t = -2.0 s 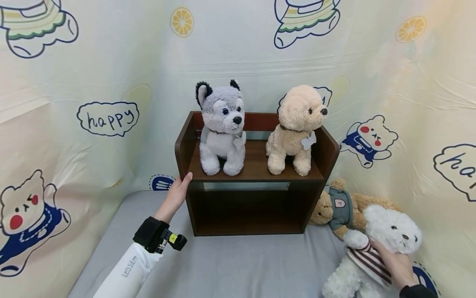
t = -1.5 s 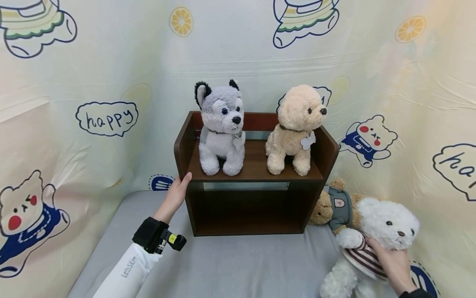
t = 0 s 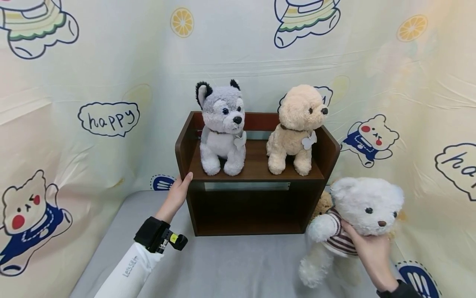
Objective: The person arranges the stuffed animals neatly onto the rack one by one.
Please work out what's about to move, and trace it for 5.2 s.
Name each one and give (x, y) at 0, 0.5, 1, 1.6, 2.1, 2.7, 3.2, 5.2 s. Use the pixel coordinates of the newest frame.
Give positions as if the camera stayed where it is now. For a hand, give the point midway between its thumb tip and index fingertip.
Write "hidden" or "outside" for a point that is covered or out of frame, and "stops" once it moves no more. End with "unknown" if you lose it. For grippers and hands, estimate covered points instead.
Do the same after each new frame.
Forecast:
white teddy bear in striped shirt: (346, 233) (330, 227) (318, 226) (302, 223) (288, 221) (268, 220) (254, 217) (225, 209)
right hand: (348, 214) (332, 210) (320, 209) (301, 207) (290, 208) (271, 205) (255, 203) (230, 197)

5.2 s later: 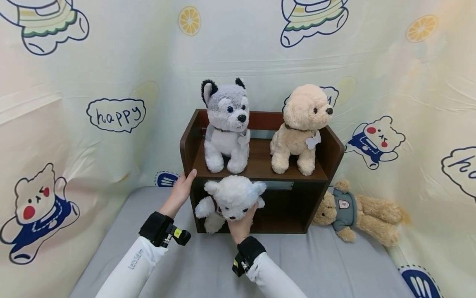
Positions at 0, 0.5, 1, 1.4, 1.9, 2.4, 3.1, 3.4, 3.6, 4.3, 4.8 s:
right hand: (232, 195) (237, 190) (224, 186) (225, 192) (224, 195) (226, 194) (227, 197) (227, 203) (225, 209) (229, 228) (237, 238)

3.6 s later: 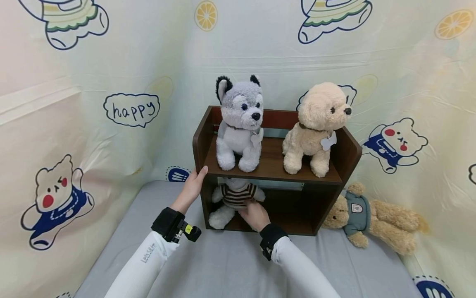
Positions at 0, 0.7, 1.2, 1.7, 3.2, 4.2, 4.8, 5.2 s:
right hand: (234, 207) (238, 227) (245, 237) (257, 243) (289, 252) (314, 248) (324, 243) (329, 240)

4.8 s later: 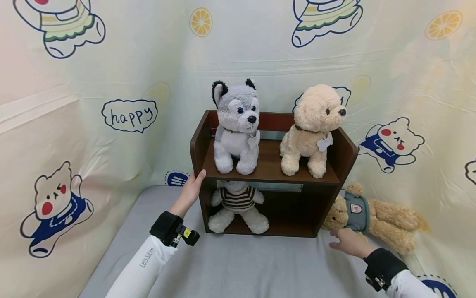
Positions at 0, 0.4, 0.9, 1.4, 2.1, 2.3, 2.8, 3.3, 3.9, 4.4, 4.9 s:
right hand: (323, 244) (329, 241) (334, 231) (337, 223) (337, 214) (337, 214) (334, 212) (334, 212) (333, 213) (329, 214) (329, 211)

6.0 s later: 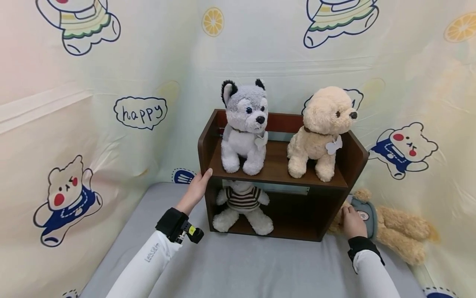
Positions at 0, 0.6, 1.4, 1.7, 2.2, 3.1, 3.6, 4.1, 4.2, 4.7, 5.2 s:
brown teddy bear in blue-gray shirt: (369, 219) (372, 218) (373, 219) (370, 220) (368, 221) (373, 220) (377, 220) (384, 224) (383, 225) (376, 231) (359, 233)
right hand: (336, 219) (342, 215) (354, 210) (362, 208) (373, 202) (385, 200) (393, 202) (405, 207) (406, 208) (398, 214) (380, 216)

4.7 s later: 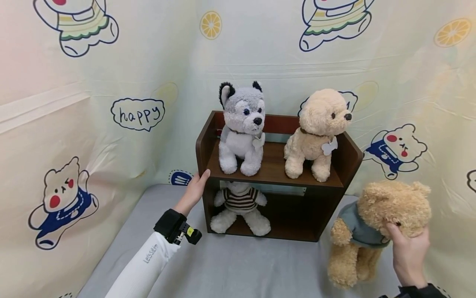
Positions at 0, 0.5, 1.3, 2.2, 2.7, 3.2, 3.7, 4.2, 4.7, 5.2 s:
brown teddy bear in blue-gray shirt: (370, 229) (354, 231) (326, 230) (310, 223) (304, 219) (300, 215) (300, 214) (298, 214) (295, 211) (290, 207)
right hand: (392, 213) (374, 215) (345, 217) (327, 215) (321, 214) (311, 213) (306, 212) (303, 210) (301, 203) (297, 193)

